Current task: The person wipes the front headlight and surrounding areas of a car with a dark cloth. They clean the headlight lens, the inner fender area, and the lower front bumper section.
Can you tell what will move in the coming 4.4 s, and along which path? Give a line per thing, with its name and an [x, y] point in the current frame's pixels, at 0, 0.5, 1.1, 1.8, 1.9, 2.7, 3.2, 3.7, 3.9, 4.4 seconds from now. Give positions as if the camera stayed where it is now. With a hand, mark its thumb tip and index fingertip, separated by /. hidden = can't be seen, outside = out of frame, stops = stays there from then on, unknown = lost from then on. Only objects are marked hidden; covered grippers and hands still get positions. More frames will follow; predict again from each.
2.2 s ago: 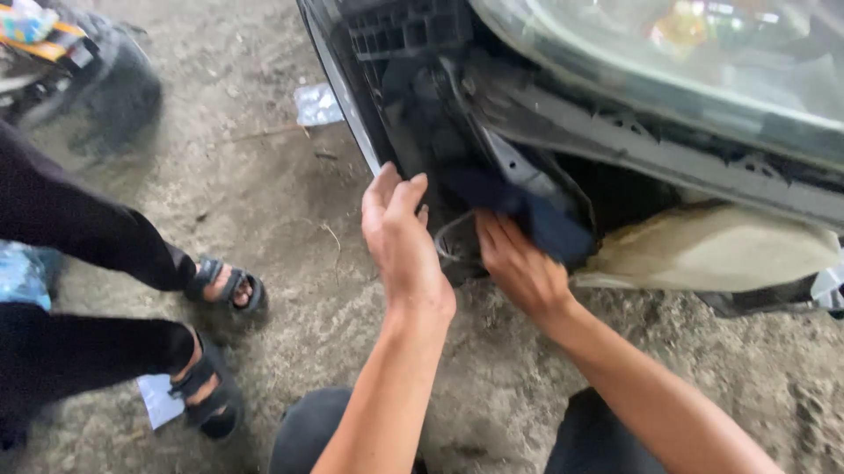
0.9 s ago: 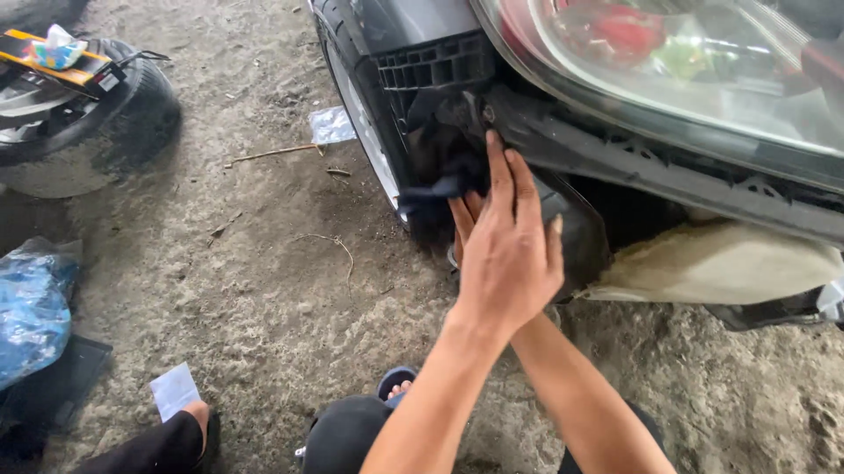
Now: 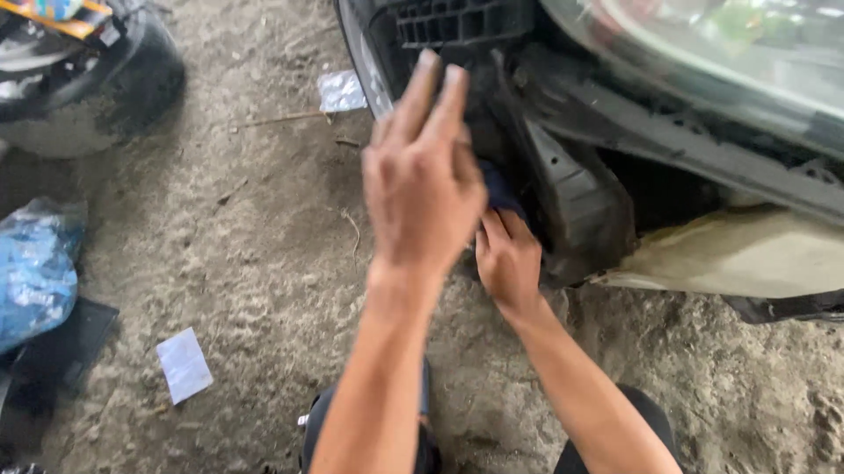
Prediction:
dark navy cloth: [500, 188] [486, 175] [471, 206] [495, 168] [480, 152] [495, 240] [495, 245] [470, 230] [493, 195] [578, 250]
left hand: [459, 137]/[466, 71] [412, 108]/[446, 38] [405, 129]/[441, 39] [412, 135]/[441, 41] [411, 139]/[442, 44] [467, 133]/[438, 50] [440, 204]/[485, 156] [431, 198]/[479, 145] [437, 206]/[478, 149] [450, 216]/[481, 146]
right hand: [491, 238]/[485, 227] [480, 201]/[469, 186] [464, 227]/[460, 202] [482, 203]/[482, 193] [480, 192]/[477, 176] [518, 248]/[521, 244] [508, 261]/[506, 262] [475, 246]/[470, 244] [496, 236]/[487, 214] [568, 274]/[564, 246]

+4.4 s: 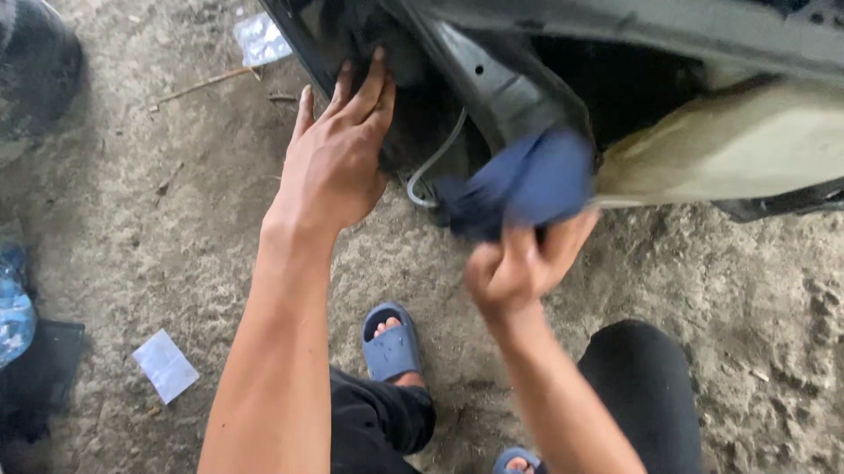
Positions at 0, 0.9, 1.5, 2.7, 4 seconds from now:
dark navy cloth: [525, 187] [520, 165] [559, 102] [505, 116] [467, 84]
left hand: [377, 171]/[393, 74] [364, 113]/[403, 31] [415, 83]/[400, 17] [424, 88]/[411, 26] [423, 124]/[410, 30]
right hand: [517, 219]/[508, 185] [534, 200]/[517, 159] [537, 191]/[528, 111] [481, 182]/[493, 137] [508, 110]/[511, 50]

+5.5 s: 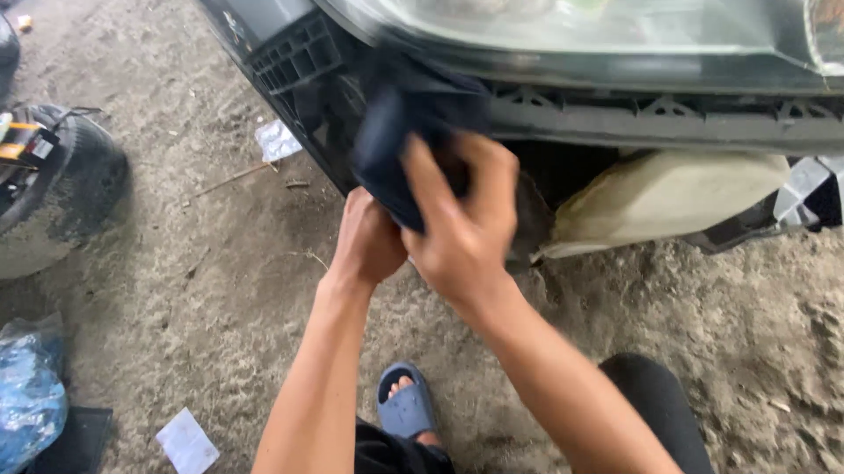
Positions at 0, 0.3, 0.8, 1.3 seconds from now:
dark navy cloth: [411, 129] [500, 112] [385, 127] [355, 82]
left hand: [401, 199]/[412, 180] [400, 190]/[401, 142] [377, 189]/[371, 186] [413, 170]/[406, 156]
right hand: [429, 181]/[406, 142] [508, 189]/[519, 108] [453, 130]/[409, 72] [382, 110]/[367, 79]

